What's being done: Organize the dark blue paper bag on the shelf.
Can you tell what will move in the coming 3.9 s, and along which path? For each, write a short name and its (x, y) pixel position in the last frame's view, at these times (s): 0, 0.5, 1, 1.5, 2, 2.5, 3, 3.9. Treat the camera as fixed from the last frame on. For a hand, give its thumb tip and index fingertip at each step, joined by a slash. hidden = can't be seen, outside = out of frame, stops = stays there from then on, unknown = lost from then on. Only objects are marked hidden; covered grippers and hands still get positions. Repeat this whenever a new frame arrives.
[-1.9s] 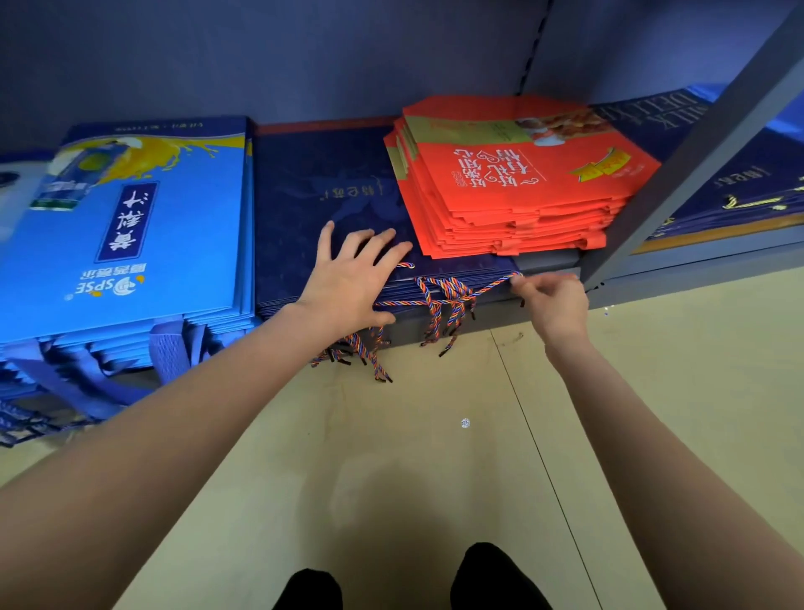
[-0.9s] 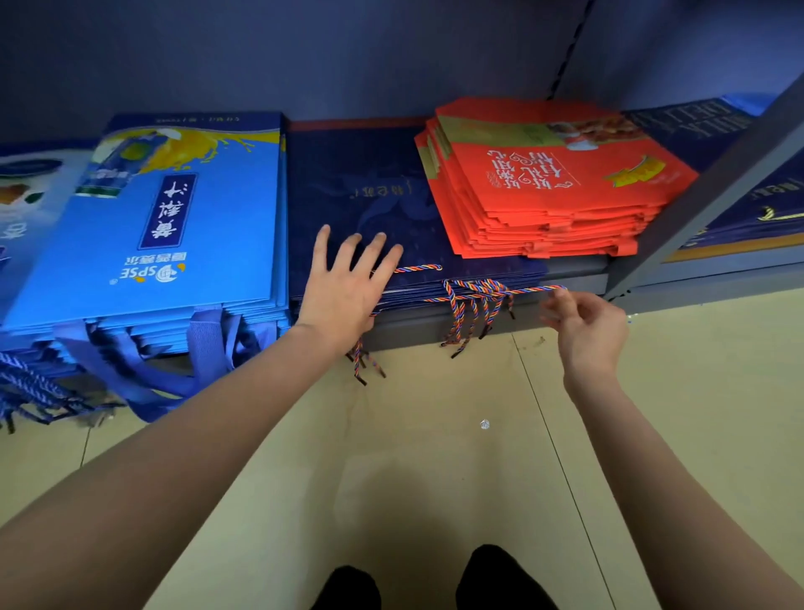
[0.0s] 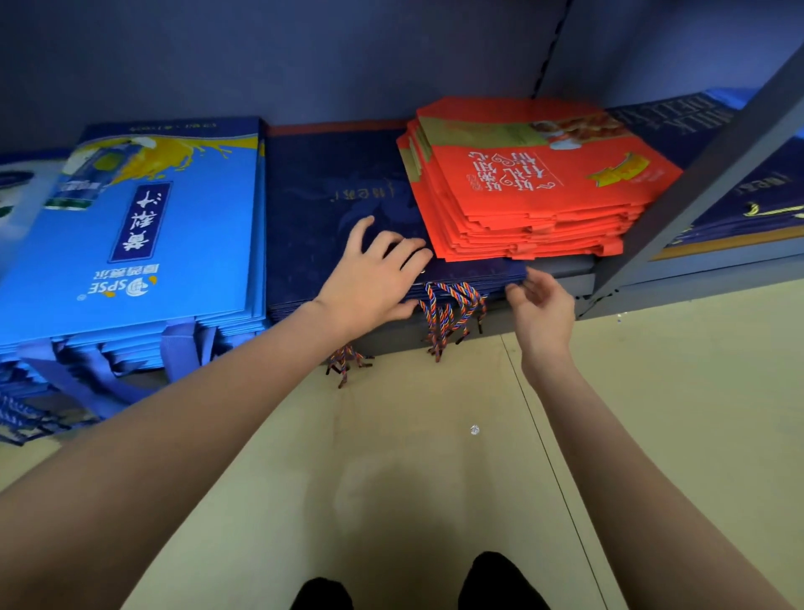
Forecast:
left hand: (398, 306)/(406, 251) (410, 300)/(441, 248) (395, 315)/(410, 258) (353, 320)/(353, 246) (375, 302)/(363, 237) (497, 283)/(454, 242) (467, 282)/(439, 210) (446, 269)/(427, 209)
right hand: (511, 288)/(519, 273) (518, 283)/(518, 265) (500, 288)/(503, 272) (480, 289)/(512, 260) (497, 289)/(505, 277) (543, 252)/(541, 194) (537, 246)/(540, 191) (551, 257)/(541, 208)

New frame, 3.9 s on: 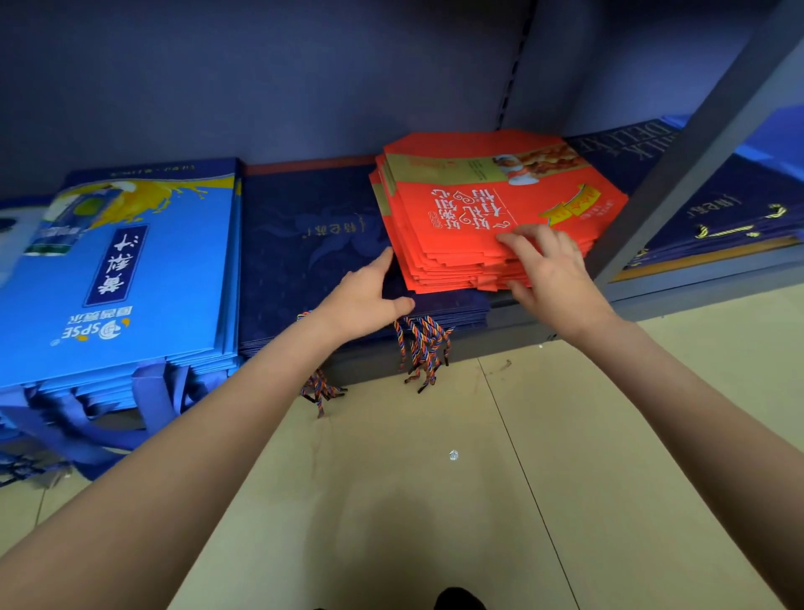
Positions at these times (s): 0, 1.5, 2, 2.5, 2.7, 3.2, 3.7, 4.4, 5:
left hand: (412, 300)/(393, 242) (428, 250)/(403, 201) (421, 257)/(397, 207) (419, 259)/(397, 210) (418, 260)/(398, 210) (419, 262)/(396, 212) (413, 274)/(391, 221) (404, 278)/(389, 224) (401, 261)/(396, 216)
right hand: (514, 284)/(502, 237) (393, 195)/(402, 160) (396, 205)/(424, 188) (394, 205)/(414, 193) (401, 239)/(419, 199) (411, 223)/(424, 217) (389, 249)/(424, 217) (406, 225)/(414, 207) (401, 259)/(411, 212)

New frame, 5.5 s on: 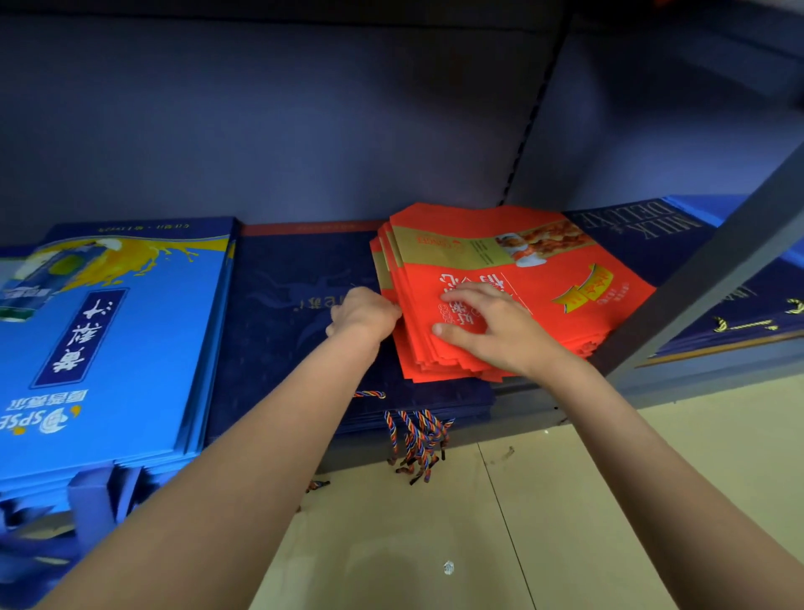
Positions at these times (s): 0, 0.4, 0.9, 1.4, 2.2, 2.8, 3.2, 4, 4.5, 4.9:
left hand: (396, 304)/(386, 307) (402, 301)/(391, 310) (379, 302)/(374, 308) (397, 360)/(389, 314) (436, 378)/(377, 298) (432, 384)/(397, 308) (429, 370)/(394, 307) (459, 376)/(396, 303) (480, 342)/(410, 282) (431, 320)/(390, 291)
right hand: (428, 327)/(434, 295) (400, 340)/(413, 278) (392, 347)/(406, 280) (445, 385)/(426, 296) (474, 371)/(461, 297) (477, 369)/(465, 301) (478, 370)/(470, 297) (484, 383)/(471, 283) (475, 387)/(473, 302) (480, 380)/(478, 310)

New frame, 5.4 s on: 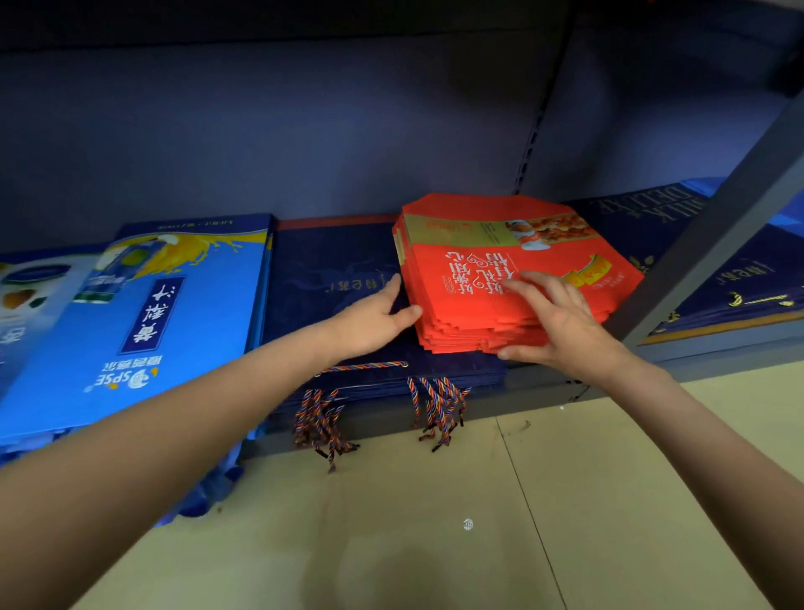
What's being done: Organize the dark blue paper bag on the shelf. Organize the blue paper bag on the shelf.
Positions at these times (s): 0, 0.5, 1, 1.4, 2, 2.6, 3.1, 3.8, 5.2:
dark blue paper bags with striped cords: (349, 289) (349, 289) (349, 289) (350, 307) (335, 302) stops
blue pear juice paper bag: (153, 314) (153, 314) (153, 314) (153, 314) (153, 314) (153, 314) (153, 314) (145, 312) (57, 278)
left hand: (423, 305)/(402, 263) (302, 451)/(300, 380) (299, 425)/(312, 379) (297, 433)/(312, 376) (303, 437)/(314, 376) (300, 495)/(329, 440) (130, 430)/(155, 382) (51, 404)/(90, 348) outside
right hand: (494, 352)/(503, 278) (414, 402)/(406, 364) (428, 394)/(455, 393) (439, 464)/(453, 459) (428, 416)/(450, 397) (414, 436)/(413, 416) (300, 396)/(304, 361) (170, 388)/(170, 353) outside

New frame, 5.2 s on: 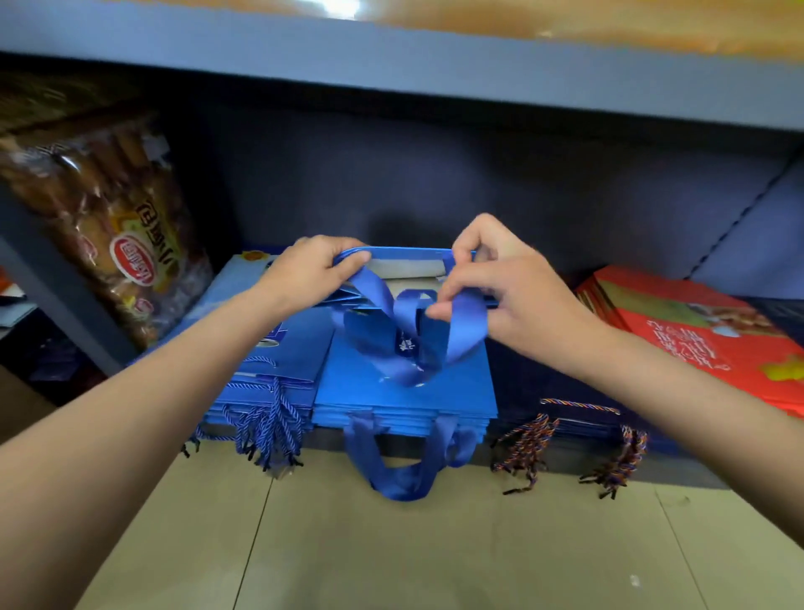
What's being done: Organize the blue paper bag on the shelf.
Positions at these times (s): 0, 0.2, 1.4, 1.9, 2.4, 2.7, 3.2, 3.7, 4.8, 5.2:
blue pear juice paper bag: (402, 283) (404, 300) (410, 319) (420, 288) (421, 291) (411, 290) (405, 295) (403, 312) (408, 320) (408, 320)
left hand: (367, 255)/(367, 264) (370, 272)/(362, 289) (378, 345)/(379, 331) (392, 280)/(391, 270) (386, 283)/(390, 273) (380, 297)/(386, 285) (360, 324)/(378, 289) (370, 368)/(384, 324) (379, 393)/(377, 364) (377, 405)/(383, 352)
right hand: (432, 309)/(441, 312) (477, 260)/(455, 247) (461, 270)/(467, 245) (370, 335)/(393, 305) (406, 376)/(379, 360) (405, 356)/(401, 348) (437, 355)/(434, 351) (425, 391)/(435, 359) (441, 401)/(435, 366) (441, 400)/(436, 366)

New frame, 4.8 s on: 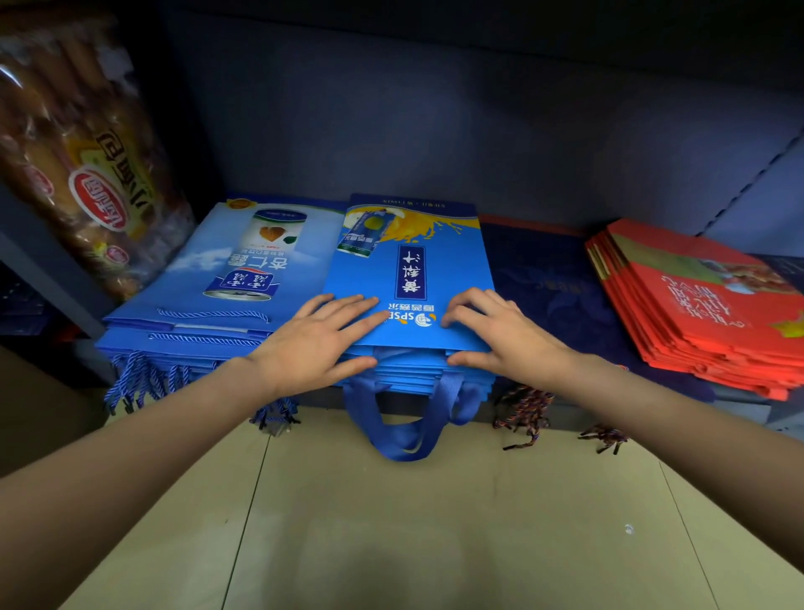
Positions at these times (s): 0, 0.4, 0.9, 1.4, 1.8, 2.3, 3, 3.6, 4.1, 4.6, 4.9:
blue pear juice paper bag: (411, 273) (411, 273) (411, 274) (411, 261) (410, 269) (411, 278) (418, 228) (413, 231) (422, 236) (436, 221) (439, 231)
blue pear juice paper bag: (371, 343) (371, 343) (371, 343) (371, 343) hidden hidden (422, 284) (406, 283) (401, 287) (415, 292) (414, 284)
left hand: (382, 349)/(378, 320) (379, 362)/(385, 307) (368, 366)/(387, 302) (368, 326)/(376, 295) (353, 359)/(376, 316) (374, 360)/(405, 313) (399, 295)/(393, 229) (393, 250)/(389, 234) (379, 244)/(380, 236) (397, 223)/(402, 197) (399, 232)/(404, 206)
right hand: (447, 358)/(441, 322) (447, 357)/(441, 321) (446, 359)/(440, 324) (447, 345)/(444, 306) (445, 357)/(439, 321) (447, 375)/(433, 330) (463, 257)/(467, 232) (479, 285)/(477, 281) (492, 182)/(486, 146) (427, 311)/(418, 304) (429, 260)/(435, 283)

